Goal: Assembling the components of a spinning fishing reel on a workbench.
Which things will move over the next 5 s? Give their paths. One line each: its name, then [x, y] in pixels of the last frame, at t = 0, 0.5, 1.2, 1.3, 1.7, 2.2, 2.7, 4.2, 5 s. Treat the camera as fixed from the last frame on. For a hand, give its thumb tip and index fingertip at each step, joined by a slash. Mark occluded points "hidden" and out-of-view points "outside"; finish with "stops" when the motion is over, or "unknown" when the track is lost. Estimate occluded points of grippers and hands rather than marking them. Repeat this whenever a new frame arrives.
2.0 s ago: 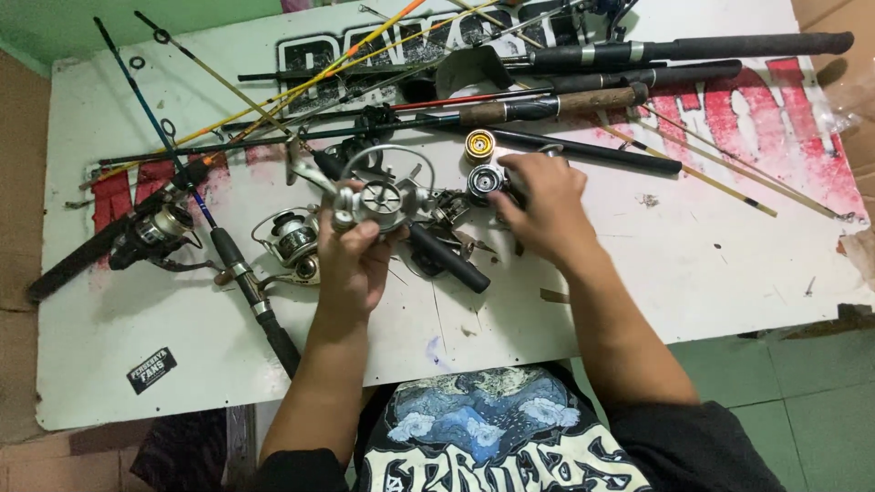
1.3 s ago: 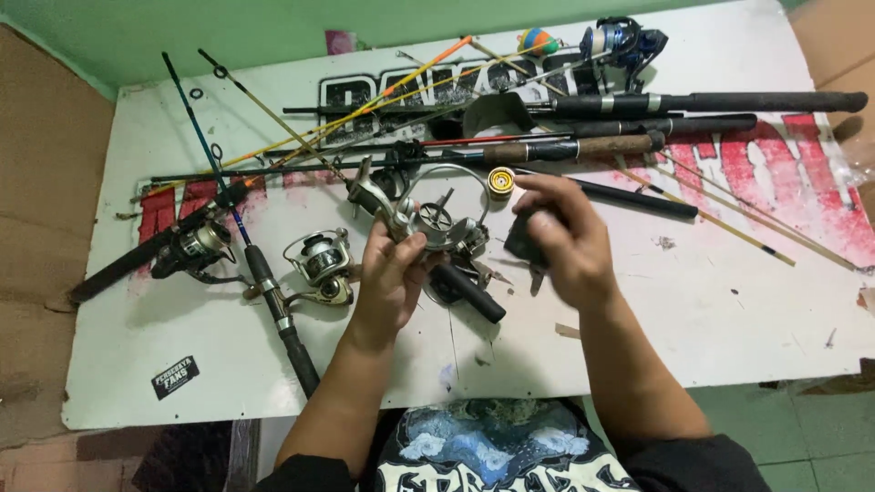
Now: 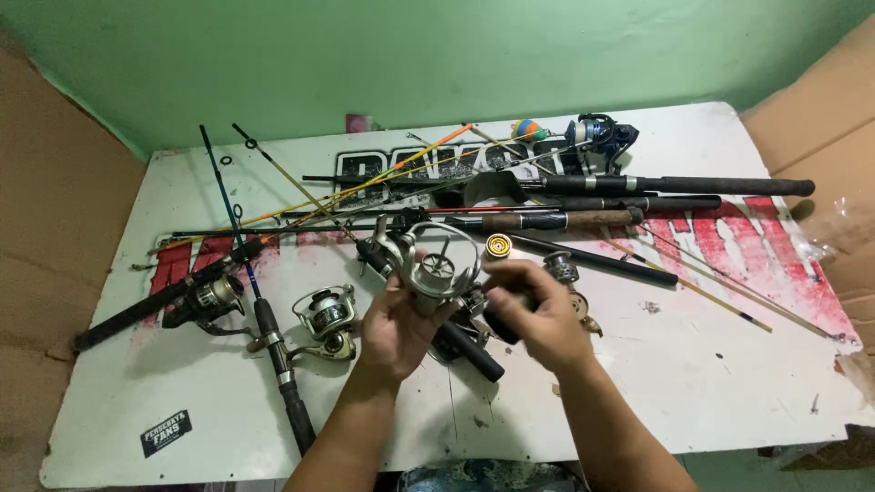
silver spinning reel body: [432, 275] [454, 270] [449, 261] [448, 257] [447, 246] [454, 261] [456, 266] [441, 277] [441, 293]
black reel spool: [507, 313] [511, 291] [513, 291] [516, 287] [512, 294] [508, 302] [503, 299] [511, 252] [483, 283]
left hand: [406, 286]/[419, 252] [447, 291]/[429, 267] [439, 280]/[422, 262] [443, 277]/[426, 262] [445, 276]/[423, 262] [452, 281]/[425, 279] [455, 286]/[423, 281] [410, 277]/[435, 234] [434, 301]/[443, 251]
right hand: [483, 302]/[480, 274] [482, 278]/[481, 263] [468, 289]/[476, 258] [480, 281]/[482, 263] [443, 375]/[424, 359] [466, 291]/[479, 247] [482, 278]/[485, 250] [492, 278]/[520, 218] [467, 300]/[477, 246]

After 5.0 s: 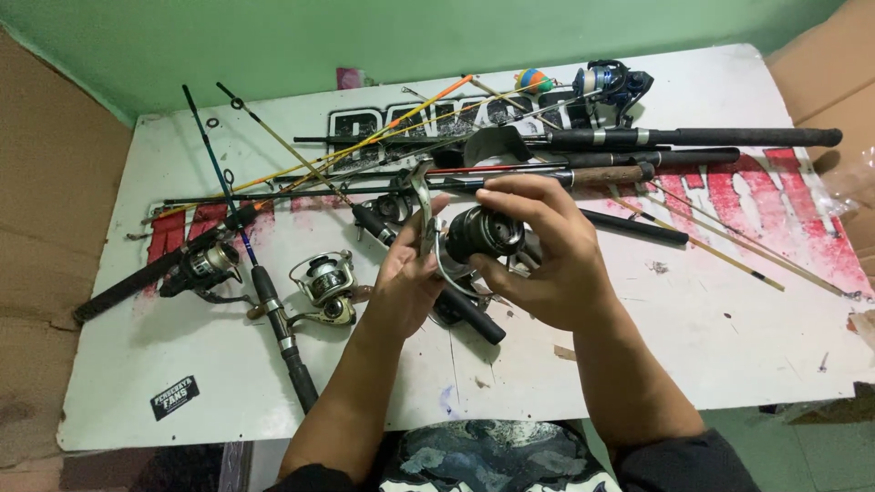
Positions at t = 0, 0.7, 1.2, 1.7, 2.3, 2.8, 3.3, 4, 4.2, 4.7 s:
silver spinning reel body: [440, 246] [441, 249] [443, 251] [438, 252] [438, 252] [434, 243] [440, 233] [422, 206] [428, 214] [435, 218]
black reel spool: [483, 235] [481, 238] [480, 240] [474, 246] [473, 246] [475, 241] [470, 224] [431, 182] [437, 187] [445, 194]
left hand: [433, 255]/[443, 201] [432, 256]/[445, 201] [431, 256]/[442, 201] [429, 257]/[451, 200] [427, 252]/[449, 199] [438, 266]/[439, 206] [415, 246]/[429, 195] [435, 242]/[410, 213] [445, 233]/[420, 211] [444, 240]/[424, 217]
right hand: [466, 254]/[477, 194] [463, 259]/[475, 198] [462, 260]/[474, 197] [463, 272]/[462, 205] [463, 273]/[465, 204] [470, 271]/[467, 209] [493, 238]/[502, 156] [450, 298]/[455, 295] [449, 252]/[488, 195] [452, 248]/[476, 208]

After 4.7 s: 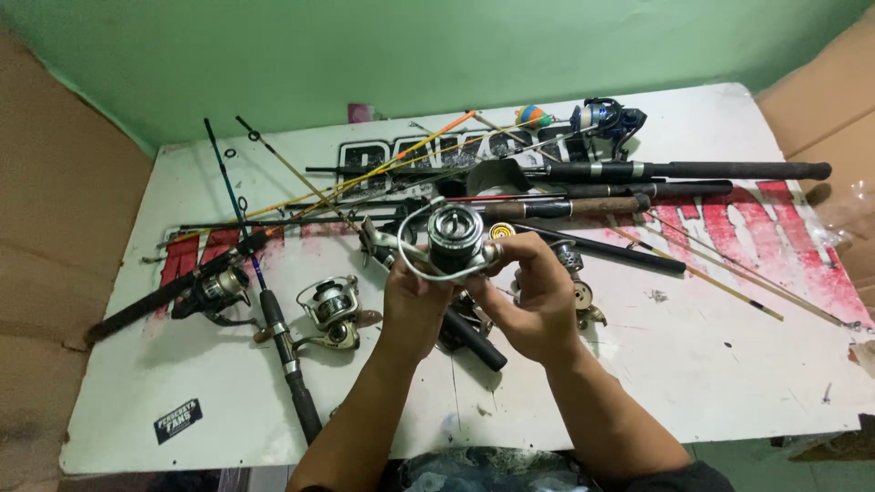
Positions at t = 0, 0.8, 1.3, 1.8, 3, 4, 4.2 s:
silver spinning reel body: [444, 254] [459, 280] [383, 304] [382, 329] [436, 330] [446, 348] [441, 341]
black reel spool: [454, 232] [473, 259] [387, 284] [377, 308] [439, 320] [449, 341] [443, 334]
left hand: [453, 275]/[434, 253] [456, 298]/[451, 270] [360, 316]/[373, 289] [356, 339]/[378, 307] [412, 306]/[439, 307] [428, 323]/[456, 321] [418, 324]/[449, 319]
right hand: [461, 282]/[483, 245] [485, 297]/[488, 264] [570, 290]/[574, 271] [563, 308]/[567, 294] [504, 309]/[497, 282] [502, 308]/[507, 288] [498, 314]/[503, 288]

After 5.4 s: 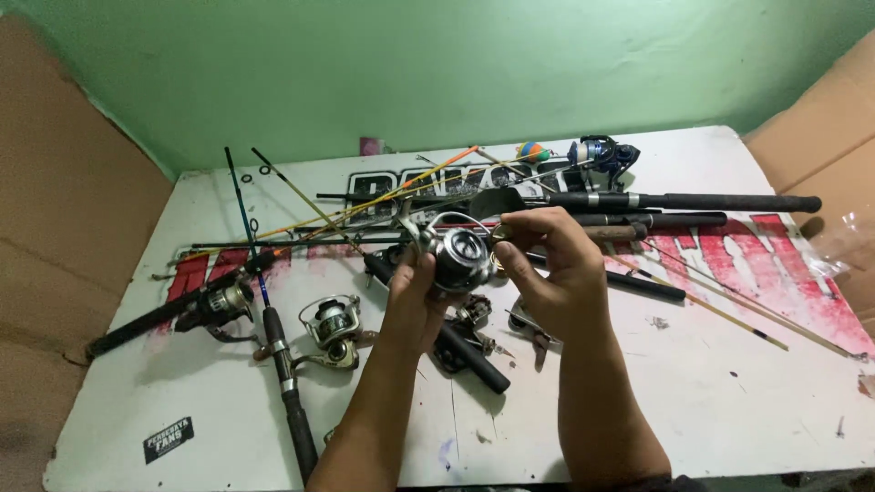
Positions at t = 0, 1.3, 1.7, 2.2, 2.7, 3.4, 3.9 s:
silver spinning reel body: [440, 260] [442, 273] [445, 274] [442, 274] [437, 275] [441, 280] [443, 280]
black reel spool: [462, 256] [471, 270] [474, 269] [473, 271] [462, 276] [469, 280] [468, 280]
small drag knob: [500, 235] [490, 264] [493, 263] [491, 265] [478, 268] stops
left hand: [427, 253]/[435, 247] [446, 273]/[441, 254] [448, 274]/[443, 256] [450, 275]/[440, 255] [443, 276]/[437, 260] [447, 277]/[441, 264] [452, 281]/[444, 263]
right hand: [496, 244]/[504, 217] [496, 264]/[487, 253] [500, 262]/[487, 253] [496, 261]/[481, 251] [482, 270]/[474, 256] stops

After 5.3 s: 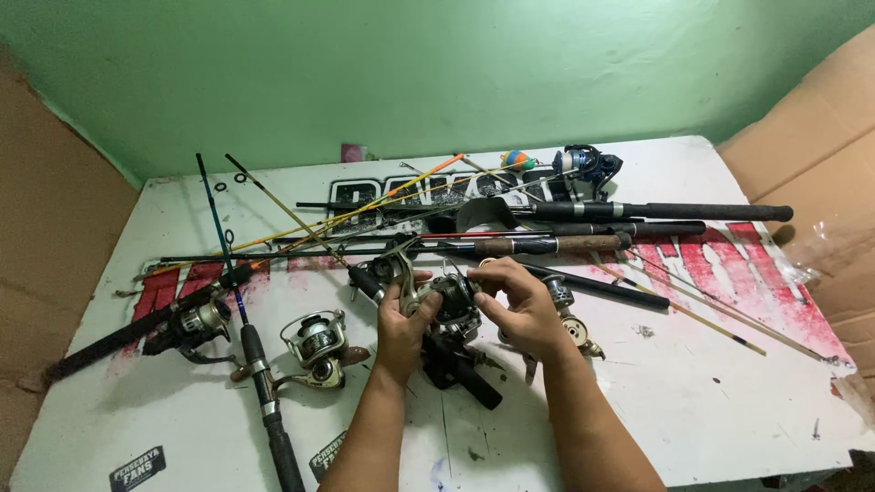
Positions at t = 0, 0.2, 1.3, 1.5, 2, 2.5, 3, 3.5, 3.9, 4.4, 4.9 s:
left hand: [440, 297]/[430, 280] [434, 296]/[427, 279] [438, 297]/[428, 278] [437, 295]/[429, 277] [439, 294]/[428, 274] [437, 291]/[427, 271] [433, 294]/[425, 278] [437, 295]/[424, 276] [428, 285]/[397, 265] [436, 293]/[406, 262] [443, 295]/[410, 263]

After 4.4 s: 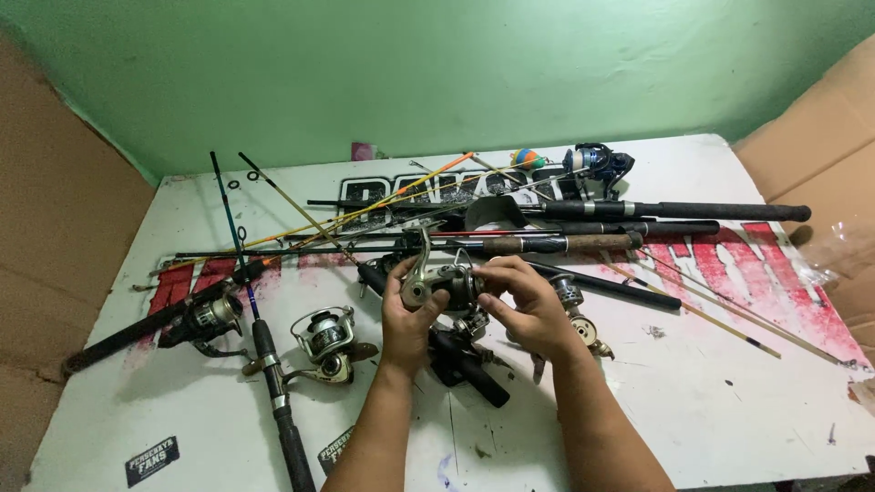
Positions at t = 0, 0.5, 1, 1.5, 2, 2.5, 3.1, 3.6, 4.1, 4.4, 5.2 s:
silver spinning reel body: [432, 286] [432, 288] [432, 287] [430, 287] [431, 287] [429, 287] [428, 289] [438, 291] [436, 295] [437, 296] [440, 302]
left hand: [448, 290]/[417, 260] [454, 292]/[422, 261] [449, 293]/[418, 261] [448, 291]/[416, 259] [449, 292]/[416, 261] [445, 292]/[416, 259] [445, 292]/[414, 258] [464, 307]/[438, 266] [462, 307]/[441, 272] [466, 311]/[445, 277] [468, 319]/[445, 283]

